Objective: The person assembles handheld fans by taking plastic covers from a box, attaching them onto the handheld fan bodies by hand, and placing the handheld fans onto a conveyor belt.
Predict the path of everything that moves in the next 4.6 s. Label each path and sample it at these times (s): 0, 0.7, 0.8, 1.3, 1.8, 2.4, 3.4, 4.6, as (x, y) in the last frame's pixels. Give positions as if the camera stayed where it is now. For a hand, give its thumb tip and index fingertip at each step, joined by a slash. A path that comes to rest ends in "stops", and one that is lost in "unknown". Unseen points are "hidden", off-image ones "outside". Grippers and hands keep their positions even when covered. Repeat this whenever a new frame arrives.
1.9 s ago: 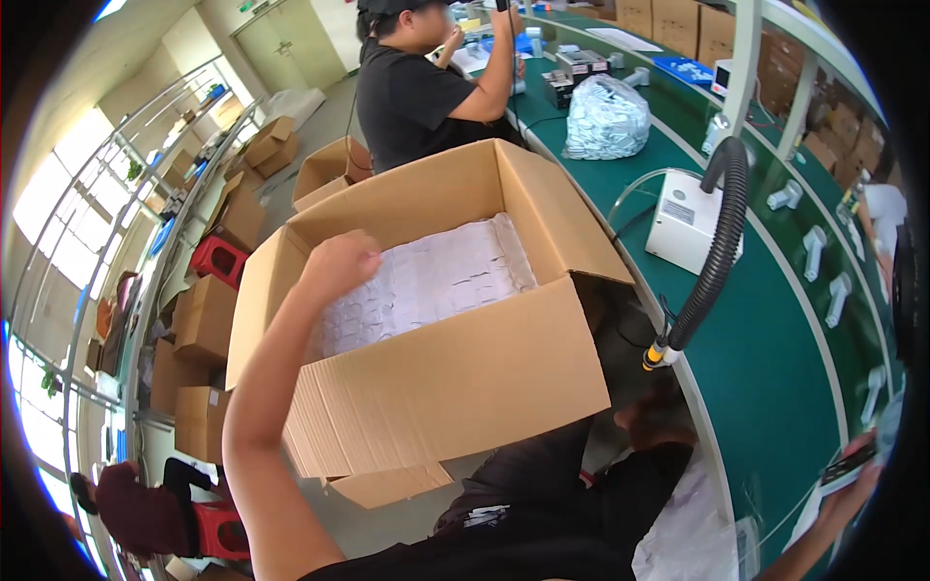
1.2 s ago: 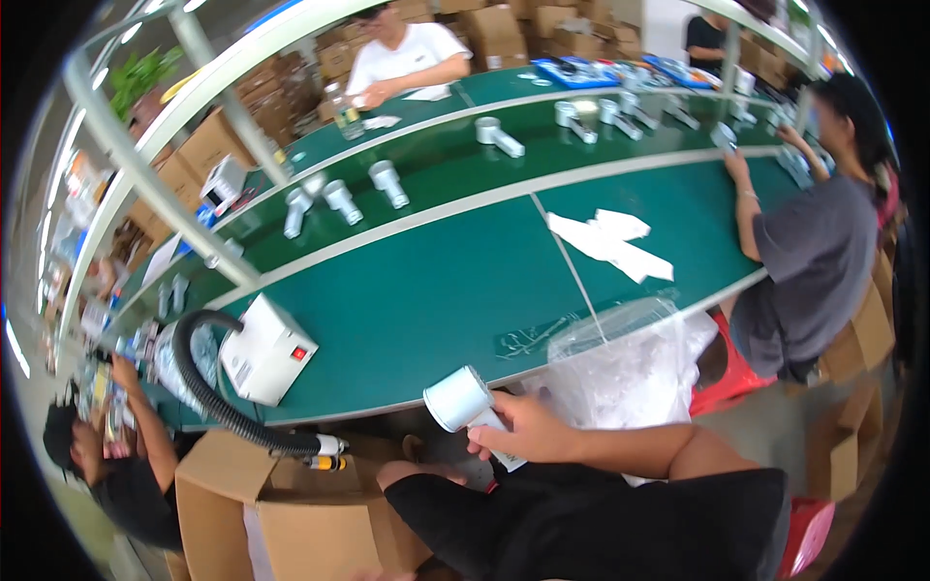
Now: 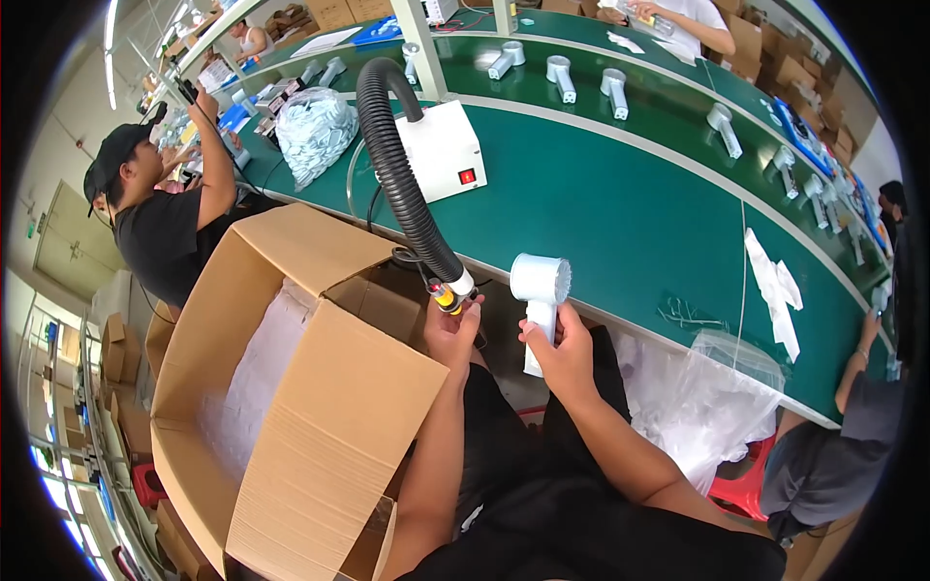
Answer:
light blue handheld fan: (541, 301) (570, 296) (547, 279) (495, 350) (536, 398) (545, 423) (526, 433) (578, 446)
clear plastic cover: (459, 322) (499, 371) (505, 372) (531, 379) (556, 413) hidden hidden (583, 430)
left hand: (473, 304)/(460, 284) (505, 358)/(503, 337) (515, 374)/(508, 329) (523, 373)/(478, 293) (476, 368)/(522, 370) (507, 388)/(527, 403) (532, 403)/(547, 406) (567, 487)/(548, 478)
right hand: (531, 326)/(535, 306) (563, 323)/(556, 295) (540, 309)/(532, 276) (540, 401)/(532, 303) (572, 423)/(578, 383) (544, 441)/(575, 394) (537, 444)/(560, 437) (618, 455)/(611, 412)

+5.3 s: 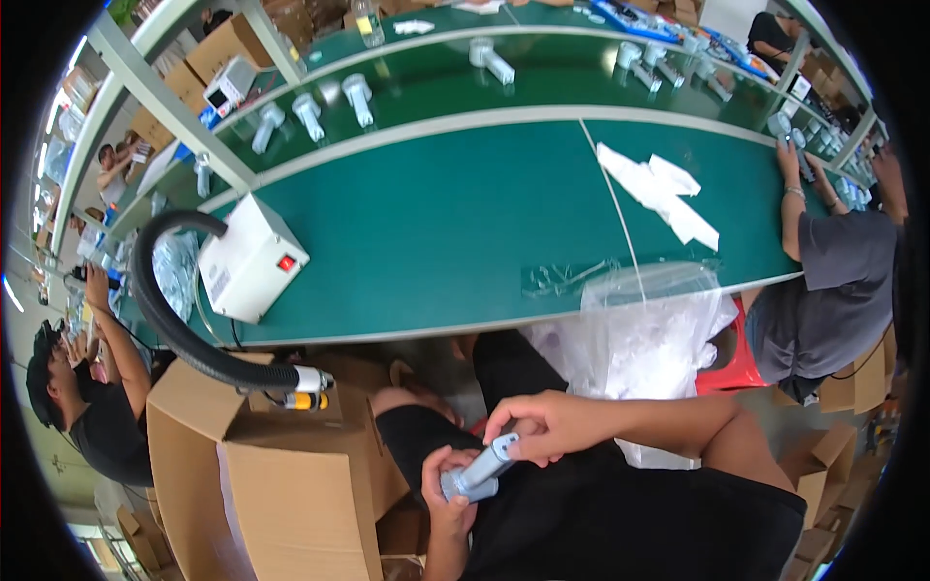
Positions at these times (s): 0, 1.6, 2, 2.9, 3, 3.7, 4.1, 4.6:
light blue handheld fan: (480, 471) (394, 81) stops
light blue handheld fan: (491, 61) (504, 93) (380, 453) (342, 367) (340, 365) (334, 375) (339, 405) (407, 453)
clear plastic cover: hidden hidden (216, 553) (384, 420) (351, 396) (401, 421) (425, 447) hidden
left hand: (468, 500)/(447, 445) (412, 579)/(414, 547) (220, 558)/(217, 557) (378, 408)/(369, 406) (343, 374)/(331, 363) (420, 426)/(391, 391) (400, 425)/(426, 399) (374, 428)/(397, 403)
right hand: (513, 453)/(495, 445) (504, 53)/(489, 54) (423, 427)/(421, 428) (374, 384)/(380, 372) (366, 382)/(372, 369) (396, 343)/(363, 324) (396, 395)/(368, 386) (453, 474)/(430, 443)

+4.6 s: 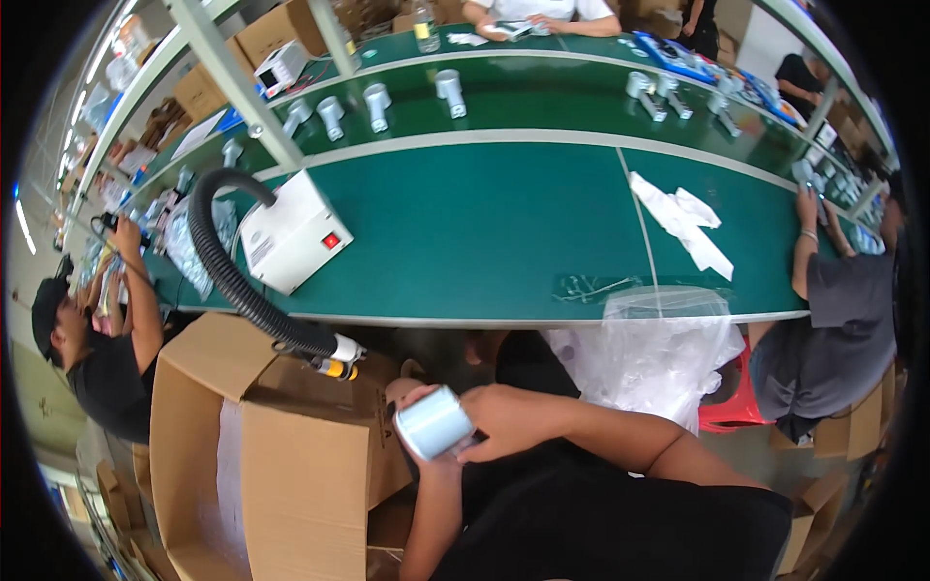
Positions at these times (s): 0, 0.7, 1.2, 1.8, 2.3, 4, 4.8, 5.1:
light blue handheld fan: (436, 426) (479, 430) (451, 447) (436, 440) (463, 459) (525, 78) stops
white tissue: (680, 227) (680, 227) (680, 227) (680, 227) (680, 227) (680, 227) (665, 210) (661, 211)
left hand: (397, 409)/(423, 389) (436, 406)/(472, 402) (454, 408)/(483, 408) (446, 407)/(472, 407) (433, 445)/(456, 416) (449, 440)/(460, 429) (487, 425)/(497, 414) (479, 420)/(499, 393)
right hand: (470, 458)/(452, 427) (516, 436)/(504, 416) (493, 451)/(514, 431) (479, 442)/(496, 420) (515, 430)/(492, 418) (533, 103)/(542, 102) (687, 238)/(693, 223) (664, 225)/(661, 221)

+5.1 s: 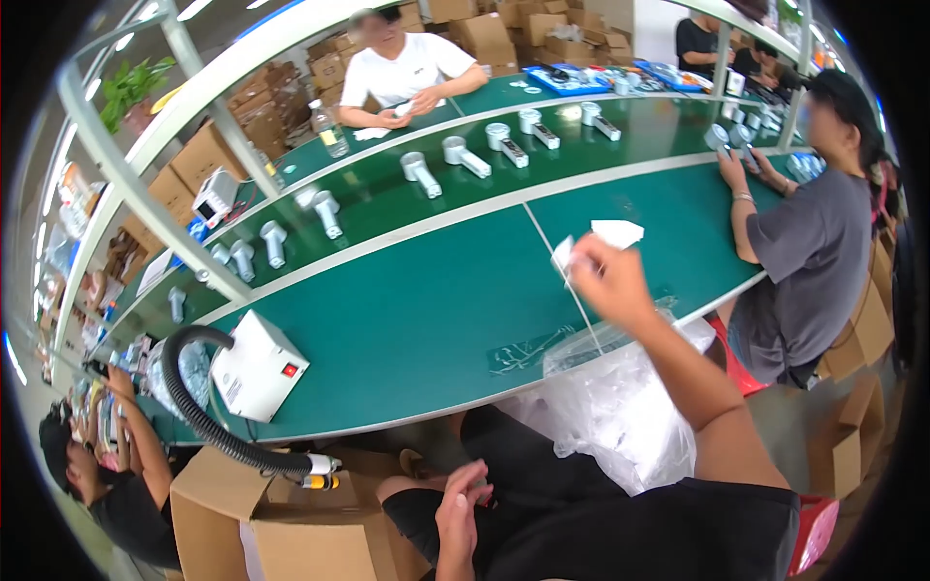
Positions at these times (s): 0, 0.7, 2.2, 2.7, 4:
white tissue: (568, 259) (435, 474) (455, 445) (409, 518) (415, 512)
left hand: (459, 495)/(475, 466) (413, 516)/(418, 460) (370, 509)/(368, 455) (329, 527)/(310, 460) (369, 506)/(394, 497)
right hand: (577, 269)/(575, 265) (427, 546)/(380, 525) (438, 445)/(424, 432) (433, 535)/(392, 509) (544, 377)/(411, 400)

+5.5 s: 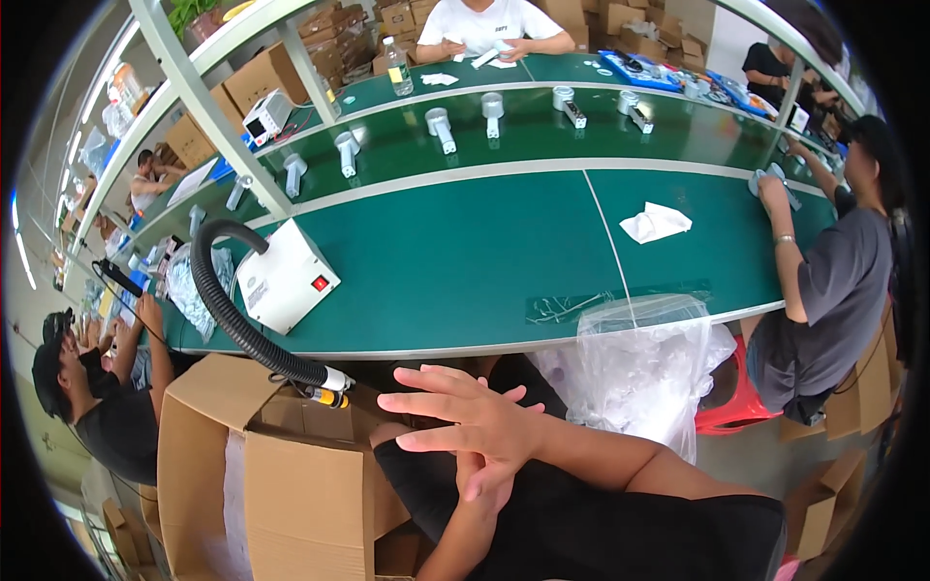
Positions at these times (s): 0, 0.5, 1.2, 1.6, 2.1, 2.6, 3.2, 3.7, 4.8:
white tissue: hidden (477, 444) (465, 413) (618, 197) (637, 224) stops
left hand: (459, 425)/(476, 377) (489, 430)/(492, 387) (446, 413)/(463, 381) (476, 425)/(485, 399) (473, 426)/(475, 421) (493, 446)/(490, 442) (478, 419)/(473, 418) (464, 474)/(468, 465) outside/(193, 577)
right hand: (479, 499)/(400, 435) (529, 494)/(449, 418) (492, 415)/(478, 399) (647, 220)/(640, 196) (588, 282)/(579, 255) (580, 285)/(568, 249) (591, 292)/(580, 256) (599, 268)/(588, 238) (596, 264)/(586, 234)

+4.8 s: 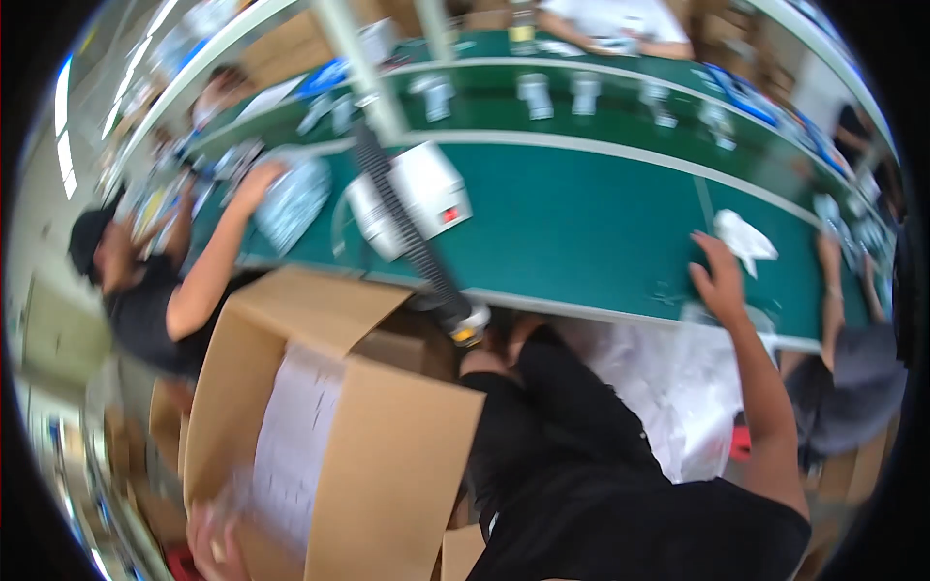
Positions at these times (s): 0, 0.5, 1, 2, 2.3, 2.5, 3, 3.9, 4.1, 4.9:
light blue handheld fan: (586, 94) (586, 94) (586, 145) (560, 356) (467, 313) (454, 307) (578, 295) (615, 303) (630, 294) (560, 366)
clear plastic cover: (221, 526) (525, 411) (537, 389) (479, 356) (467, 373) (467, 368) (510, 355) (568, 397) (586, 382) hidden
left hand: (231, 523)/(220, 506) (542, 420)/(543, 399) (555, 400)/(539, 375) (488, 343)/(473, 333) (460, 357)/(445, 343) (458, 349)/(440, 333) (499, 337)/(490, 316) (559, 364)/(581, 356) (573, 350)/(599, 345) (533, 368)/(534, 337)
right hand: (702, 268)/(702, 239) (629, 126)/(628, 113) (616, 87)/(622, 90) (558, 385)/(558, 375) (469, 343)/(470, 339) (465, 336)/(470, 327) (566, 315)/(553, 303) (625, 327)/(562, 304) (644, 319)/(578, 311) (562, 411)/(571, 328)

